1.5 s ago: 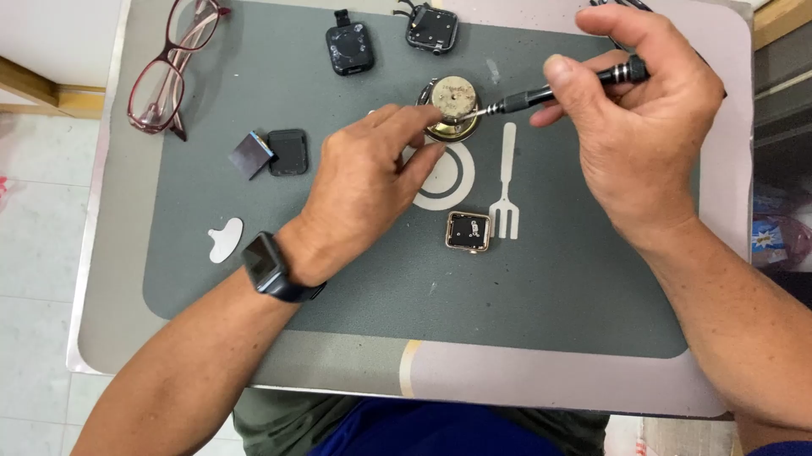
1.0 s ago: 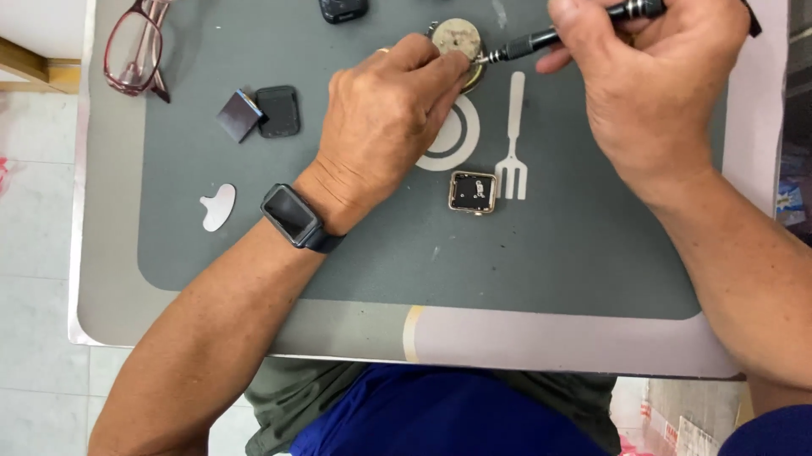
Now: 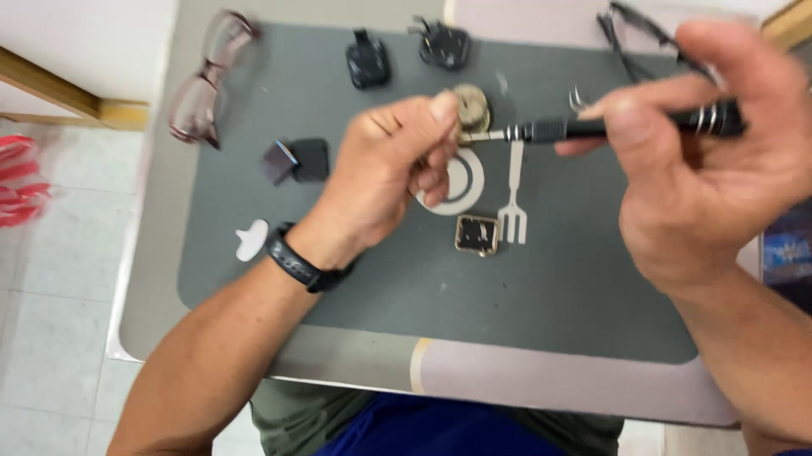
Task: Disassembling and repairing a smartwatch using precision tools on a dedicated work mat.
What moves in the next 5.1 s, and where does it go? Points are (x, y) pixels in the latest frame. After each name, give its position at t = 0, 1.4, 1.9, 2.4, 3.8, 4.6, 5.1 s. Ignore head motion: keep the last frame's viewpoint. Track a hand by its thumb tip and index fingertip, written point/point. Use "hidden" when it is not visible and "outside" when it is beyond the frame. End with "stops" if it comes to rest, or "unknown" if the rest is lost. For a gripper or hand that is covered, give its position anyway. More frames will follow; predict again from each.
black precision screwdriver: (596, 128) (575, 145) (585, 174) (513, 208) (504, 206) stops
left hand: (450, 105)/(441, 154) (454, 114)/(430, 170) (436, 236)/(447, 193) (457, 255)/(464, 212) (454, 253)/(470, 216) stops
right hand: (626, 95)/(691, 34) (571, 120)/(629, 85) (573, 153)/(615, 101) (499, 183)/(495, 165) (490, 186)/(481, 161) stops

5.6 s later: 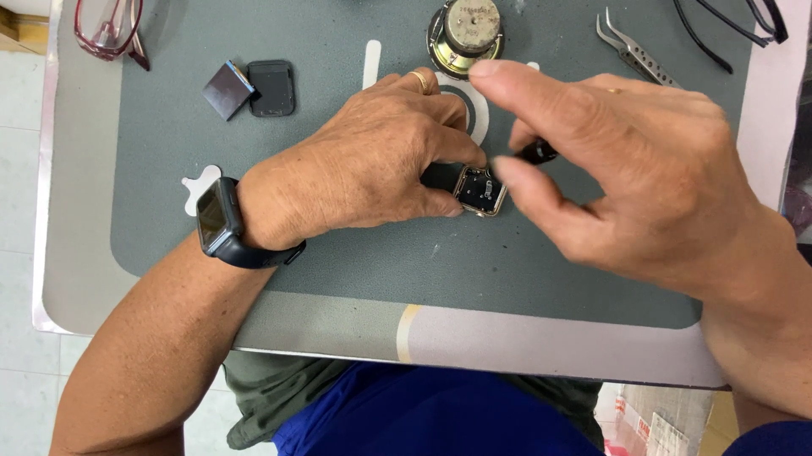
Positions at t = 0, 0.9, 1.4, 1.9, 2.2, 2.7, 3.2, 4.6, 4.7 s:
black precision screwdriver: (525, 156) (524, 161) (513, 168) (522, 162) (521, 165) (518, 164) (523, 167) (520, 172) (511, 180)
left hand: (457, 217)/(482, 176) (460, 215)/(479, 177) (460, 216)/(477, 178) (458, 216)/(480, 174) (458, 217)/(476, 178) (459, 216)/(476, 179) (460, 214)/(472, 180) (466, 217)/(469, 187) (471, 216)/(482, 186)
right hand: (514, 136)/(489, 86) (507, 140)/(498, 97) (486, 153)/(494, 95) (514, 136)/(499, 90) (524, 144)/(488, 101) (507, 155)/(496, 92) (499, 145)/(496, 106) (522, 137)/(498, 108) (527, 165)/(495, 120)

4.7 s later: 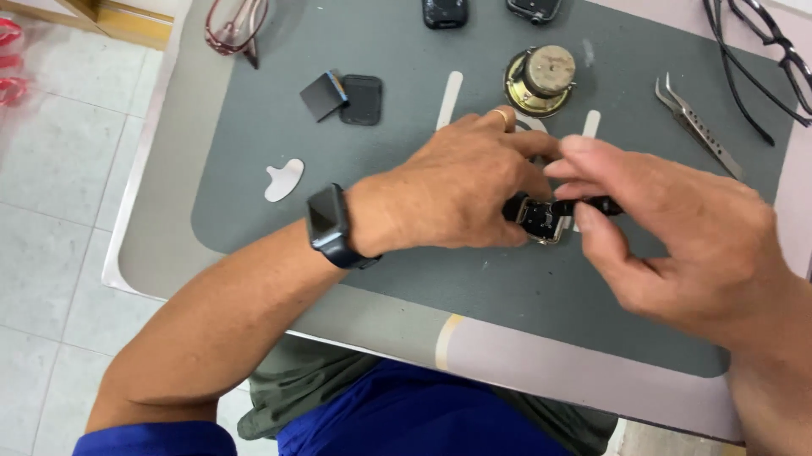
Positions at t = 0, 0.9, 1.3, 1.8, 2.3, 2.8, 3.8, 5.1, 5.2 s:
left hand: (523, 238)/(535, 212) (521, 238)/(546, 207) (521, 238)/(539, 209) (521, 239)/(527, 212) (521, 236)/(552, 206) (518, 240)/(552, 206) (531, 235)/(570, 186) (525, 238)/(552, 208) (523, 237)/(548, 206)
right hand: (595, 196)/(579, 152) (592, 189)/(568, 151) (588, 180)/(577, 148) (590, 185)/(578, 139) (575, 186)/(568, 168) (593, 177)/(579, 144) (600, 202)/(569, 171) (595, 184)/(576, 154) (607, 200)/(567, 173)

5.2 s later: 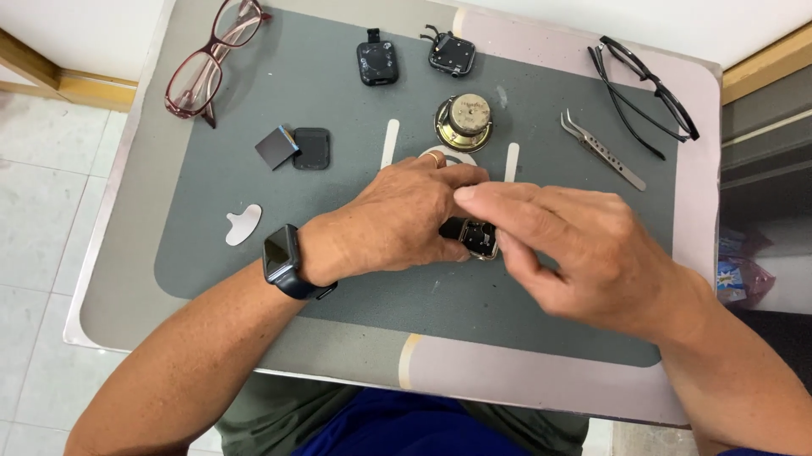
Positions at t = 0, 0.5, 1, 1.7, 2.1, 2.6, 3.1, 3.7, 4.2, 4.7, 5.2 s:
right hand: (517, 217)/(473, 197) (492, 207)/(492, 184) (514, 212)/(480, 187) (493, 206)/(483, 186) (487, 197)/(500, 170) (505, 210)/(473, 191) (490, 197)/(491, 173) (503, 219)/(493, 173) (500, 202)/(493, 174) (509, 219)/(473, 204) (507, 218)/(479, 192)

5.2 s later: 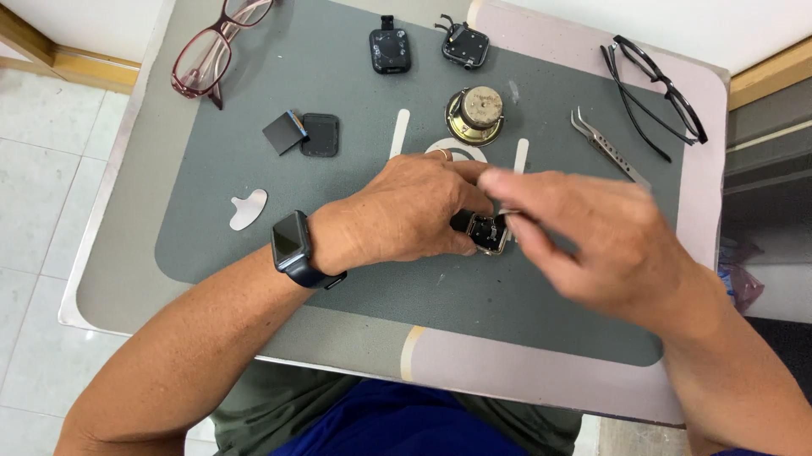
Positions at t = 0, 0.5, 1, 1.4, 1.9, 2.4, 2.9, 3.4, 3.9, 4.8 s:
black precision screwdriver: (510, 215) (517, 218) (523, 214) (519, 215) (524, 214) (518, 217) (530, 208) (518, 217) (526, 215) (518, 221)
right hand: (518, 209)/(494, 182) (502, 211)/(497, 175) (520, 185)/(507, 167) (524, 200)/(501, 171) (513, 194)/(506, 176) (522, 208)/(495, 176) (518, 185)/(521, 152) (531, 213)/(494, 174) (508, 192)/(510, 170) (526, 213)/(497, 176)

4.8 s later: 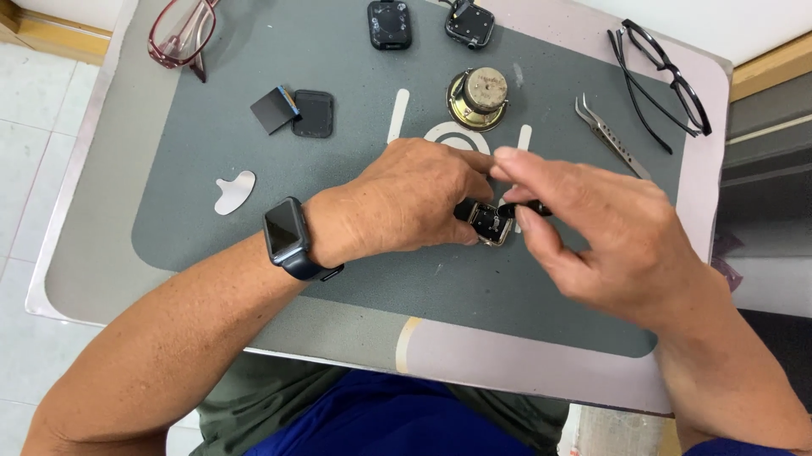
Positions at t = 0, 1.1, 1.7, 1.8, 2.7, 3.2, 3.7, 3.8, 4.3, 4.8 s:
black precision screwdriver: (525, 209) (534, 204) (528, 206) (533, 206) (530, 201) (532, 201) (532, 204) (538, 198) (531, 203) (541, 196)
left hand: (473, 236)/(463, 216) (470, 236)/(483, 208) (471, 233)/(465, 214) (473, 238)/(480, 209) (469, 233)/(475, 211) (469, 237)/(481, 207) (469, 239)/(485, 207) (467, 239)/(479, 206) (469, 238)/(473, 215) (470, 237)/(487, 208)
right hand: (533, 201)/(507, 161) (516, 188)/(520, 160) (543, 204)/(509, 162) (528, 189)/(519, 165) (540, 191)/(511, 156) (519, 181)/(520, 143) (512, 181)/(517, 151) (510, 175)/(527, 143) (538, 193)/(508, 160) (515, 178)/(519, 154)

